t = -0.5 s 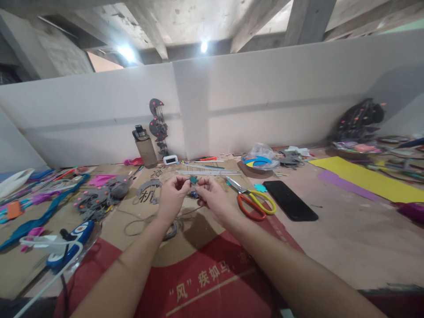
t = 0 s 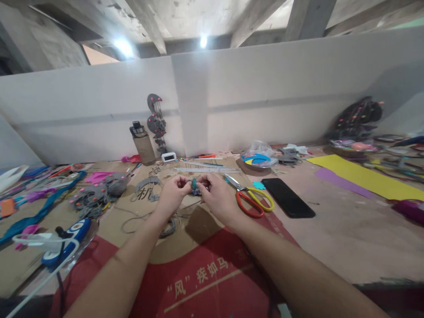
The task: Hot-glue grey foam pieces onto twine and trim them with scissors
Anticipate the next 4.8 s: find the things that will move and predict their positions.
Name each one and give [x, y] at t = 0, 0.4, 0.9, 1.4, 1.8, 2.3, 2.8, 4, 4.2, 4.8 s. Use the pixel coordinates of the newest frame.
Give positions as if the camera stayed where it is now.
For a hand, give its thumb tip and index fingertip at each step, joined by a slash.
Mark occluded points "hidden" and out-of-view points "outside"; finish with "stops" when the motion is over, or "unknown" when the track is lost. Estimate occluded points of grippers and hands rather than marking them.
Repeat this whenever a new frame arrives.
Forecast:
blue hot glue gun: [197, 192] [197, 192] [197, 192] [197, 192] [197, 192] [197, 192] [197, 192] [197, 192] [197, 192] [204, 169]
small teal foam piece: [194, 185] [196, 188] [196, 192] [196, 192] [196, 194] [188, 186] [188, 184] [174, 169] [165, 165] [169, 166]
left hand: [194, 182]/[190, 183] [195, 187]/[192, 188] [196, 190]/[195, 192] [195, 191]/[196, 191] [194, 190]/[196, 192] [188, 182]/[186, 185] [186, 180]/[184, 182] [169, 169]/[169, 170] [161, 166]/[161, 168] [164, 168]/[164, 170]
right hand: [199, 184]/[199, 185] [200, 184]/[199, 180] [199, 187]/[199, 192] [199, 188]/[200, 193] [198, 189]/[198, 192] [194, 194]/[189, 191] [199, 188]/[194, 187] [183, 206]/[188, 209] [206, 181]/[210, 184] [206, 184]/[204, 180]

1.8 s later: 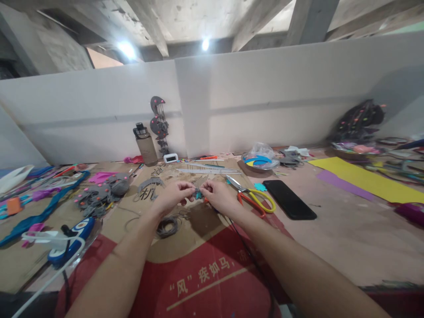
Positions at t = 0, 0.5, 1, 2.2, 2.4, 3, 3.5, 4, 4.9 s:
blue hot glue gun: [198, 192] [198, 192] [198, 192] [198, 192] [198, 192] [207, 170] [201, 174] [200, 175] [203, 173]
small teal foam piece: [198, 194] [191, 187] [190, 184] [177, 170] [168, 165] [172, 167] [176, 170] [177, 170] [181, 172]
left hand: [197, 190]/[198, 192] [191, 182]/[188, 185] [188, 180]/[187, 183] [172, 170]/[172, 170] [164, 167]/[164, 169] [167, 168]/[167, 170] [173, 170]/[173, 172] [174, 170]/[175, 172] [177, 171]/[178, 173]
right hand: [201, 189]/[200, 193] [196, 194]/[192, 192] [202, 189]/[197, 188] [186, 206]/[191, 209] [208, 182]/[212, 185] [208, 185]/[206, 181] [199, 188]/[198, 183] [199, 188]/[197, 182] [201, 186]/[200, 179]

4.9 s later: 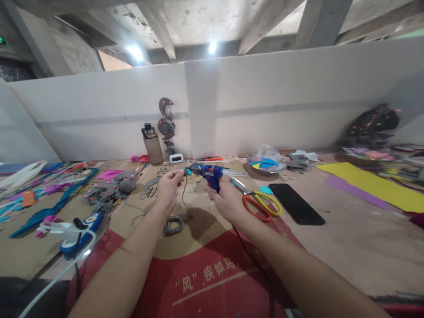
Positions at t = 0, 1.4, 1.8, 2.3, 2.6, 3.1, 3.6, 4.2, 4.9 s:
blue hot glue gun: [210, 172] [216, 174] [232, 195] stops
small teal foam piece: [187, 171] [181, 168] [188, 170] [192, 173] [196, 177] [200, 183] [201, 185] [201, 189] [199, 183]
left hand: [184, 170]/[184, 172] [178, 168]/[177, 171] [185, 170]/[185, 171] [189, 172]/[189, 173] [194, 174]/[193, 177] [200, 181]/[198, 181] [199, 179]/[202, 182] [199, 188]/[200, 189] [198, 179]/[196, 183]
right hand: [208, 185]/[206, 178] [212, 184]/[212, 183] [210, 182]/[213, 181] [193, 180]/[196, 176] [200, 177]/[200, 180] [204, 179]/[203, 178] [205, 180]/[204, 184] [204, 185]/[203, 187] [204, 183]/[203, 176]

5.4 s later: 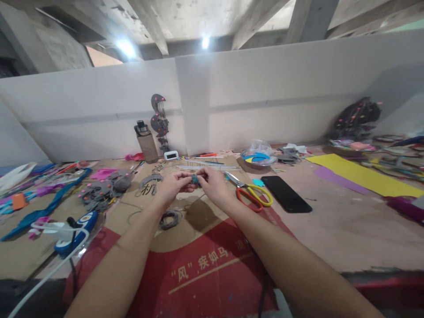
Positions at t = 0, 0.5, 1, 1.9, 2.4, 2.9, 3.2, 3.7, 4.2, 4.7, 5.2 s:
small teal foam piece: [195, 180] [193, 179] [196, 179] [194, 184] [188, 185] [187, 192] [184, 190] [183, 195] [180, 190] [180, 193] [190, 195]
left hand: [195, 178]/[194, 177] [194, 177]/[191, 178] [196, 178]/[196, 179] [195, 182]/[192, 183] [189, 182]/[185, 182] [189, 194]/[184, 192] [188, 191]/[183, 186] [184, 193]/[179, 188] [182, 186]/[177, 190] [183, 189]/[181, 190] [189, 189]/[186, 192]
right hand: [199, 177]/[196, 177] [196, 178]/[195, 174] [199, 177]/[198, 179] [198, 181]/[197, 184] [192, 184]/[193, 183] [206, 174]/[199, 177] [201, 177]/[193, 177] [191, 198]/[186, 198] unknown

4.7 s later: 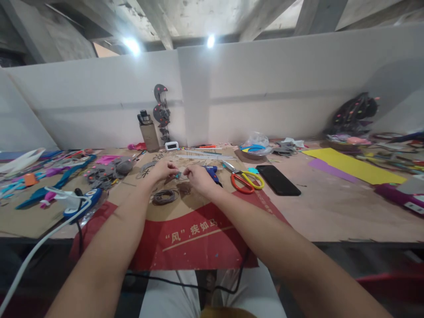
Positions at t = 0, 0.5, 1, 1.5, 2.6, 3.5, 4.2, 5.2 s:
blue hot glue gun: [211, 171] [211, 171] [211, 171] [211, 171] [211, 171] [211, 171] [201, 169] [190, 146]
small teal foam piece: [178, 176] [186, 177] [185, 181] [190, 185] [186, 172] [182, 159] [165, 146] [170, 147]
left hand: [180, 172]/[178, 173] [185, 171]/[182, 174] [188, 171]/[184, 175] [186, 177]/[187, 176] [183, 172]/[184, 170] [182, 159]/[179, 157] [165, 147]/[160, 146] [171, 148]/[166, 148]
right hand: [191, 174]/[183, 176] [187, 170]/[183, 167] [187, 169]/[185, 173] [191, 167]/[190, 173] [189, 160]/[186, 169] [185, 163]/[188, 155] [205, 175]/[209, 173] [190, 158]/[190, 153]

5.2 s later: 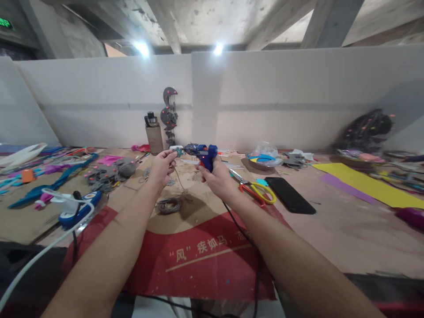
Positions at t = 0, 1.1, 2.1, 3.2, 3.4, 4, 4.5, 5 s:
blue hot glue gun: [205, 154] [203, 156] [205, 154] [205, 174] stops
small teal foam piece: [179, 152] [181, 153] [179, 152] [195, 160] [196, 161] [199, 164] [199, 166] [202, 165]
left hand: [180, 153]/[174, 153] [181, 154]/[175, 154] [179, 154]/[173, 154] [194, 162]/[192, 160] [194, 161]/[192, 160] [200, 163]/[197, 163] [201, 165]/[199, 165] [193, 162]/[193, 158]
right hand: [200, 166]/[200, 160] [199, 167]/[200, 164] [199, 166]/[201, 160] [193, 167]/[199, 162] [196, 165]/[201, 162] [203, 161]/[204, 163] [203, 163]/[200, 164] [204, 162]/[207, 167]

